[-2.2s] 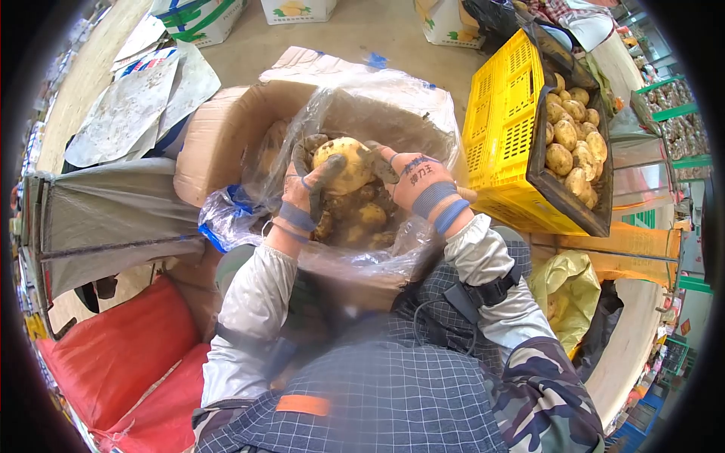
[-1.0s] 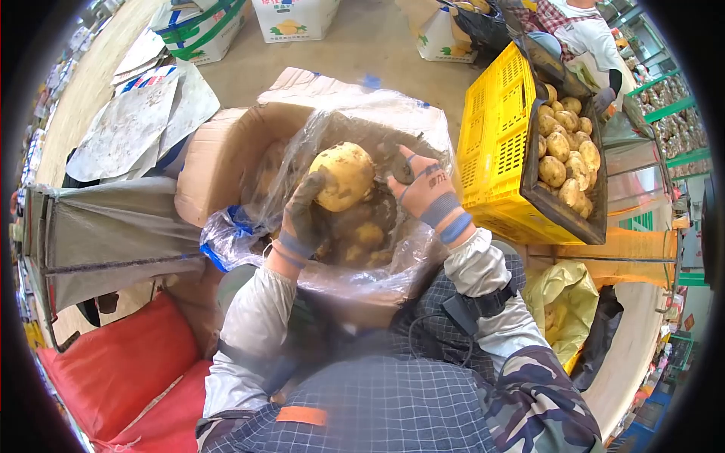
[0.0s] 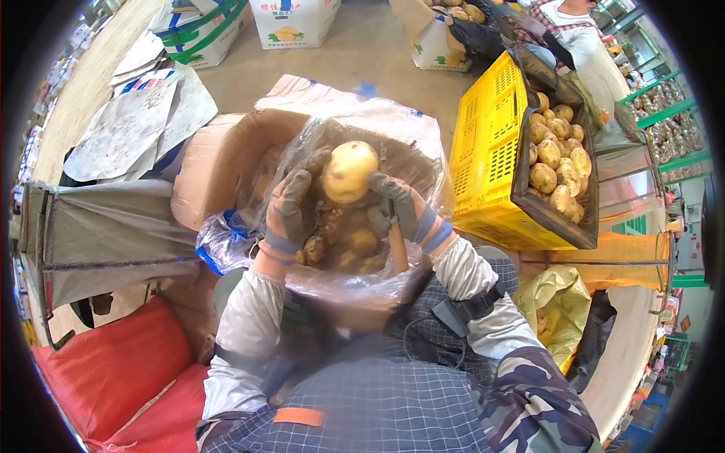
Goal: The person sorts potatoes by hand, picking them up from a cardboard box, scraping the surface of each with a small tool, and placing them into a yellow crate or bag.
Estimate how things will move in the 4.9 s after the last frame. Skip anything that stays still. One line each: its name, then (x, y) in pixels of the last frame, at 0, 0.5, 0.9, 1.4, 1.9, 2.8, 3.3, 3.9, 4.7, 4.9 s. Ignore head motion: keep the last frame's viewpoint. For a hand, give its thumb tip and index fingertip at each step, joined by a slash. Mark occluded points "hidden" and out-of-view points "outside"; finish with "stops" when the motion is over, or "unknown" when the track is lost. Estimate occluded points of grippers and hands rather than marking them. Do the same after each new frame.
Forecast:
large round yellow potato: (350, 171) (466, 135) (576, 169) (580, 175) stops
small wooden-handled knife: (394, 232) (451, 224) (559, 231) hidden hidden hidden (408, 197) (404, 187) (383, 215) (379, 221)
mud-patched yellow potato: hidden hidden hidden hidden hidden (360, 197) (349, 196) (352, 193) (343, 179) (327, 184)
left hand: (303, 175)/(324, 158) (269, 166)/(286, 158) (321, 203)/(337, 188) (352, 221)/(345, 208) (355, 227)/(348, 214) (333, 185)/(358, 180) (314, 181)/(348, 178) (338, 191)/(352, 164) (353, 190)/(333, 163) (324, 179)/(329, 164)
right hand: (372, 177)/(357, 187) (484, 160)/(455, 146) (588, 189)/(580, 185) (524, 174)/(510, 175) (410, 209)/(405, 195) (414, 216)/(407, 201) (390, 208)/(392, 179) (392, 192)/(397, 169) (388, 207)/(394, 180) (388, 228)/(388, 217)

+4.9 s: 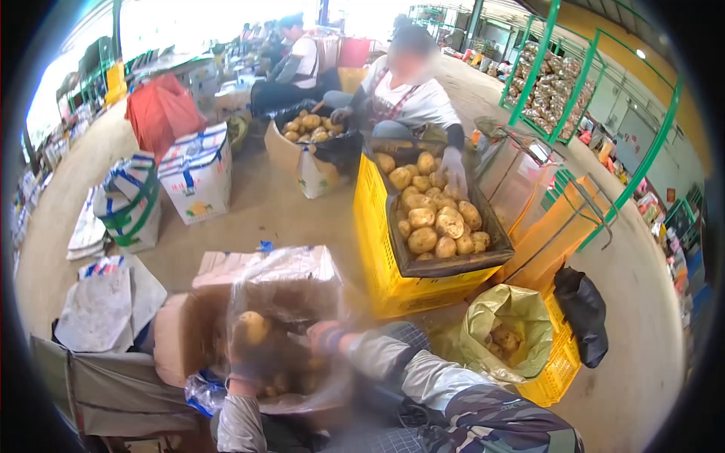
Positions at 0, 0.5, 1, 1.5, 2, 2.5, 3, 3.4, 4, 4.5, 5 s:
small wooden-handled knife: (308, 342) hidden hidden hidden hidden hidden hidden hidden hidden (276, 328) (270, 334)
mud-patched yellow potato: (253, 330) outside hidden hidden hidden hidden hidden hidden hidden hidden hidden
muddy oblong potato: hidden hidden hidden hidden hidden (276, 341) (266, 338) (271, 327) (258, 328) stops
right hand: (316, 344)/(315, 336) (308, 325)/(308, 321) (323, 324)/(322, 322) (309, 361)/(309, 359) (309, 329)/(304, 322) (290, 319)/(288, 309) (276, 328)/(269, 333) (288, 310)/(276, 323) (289, 319)/(277, 309) (278, 328)/(270, 317) (274, 336)/(269, 326)

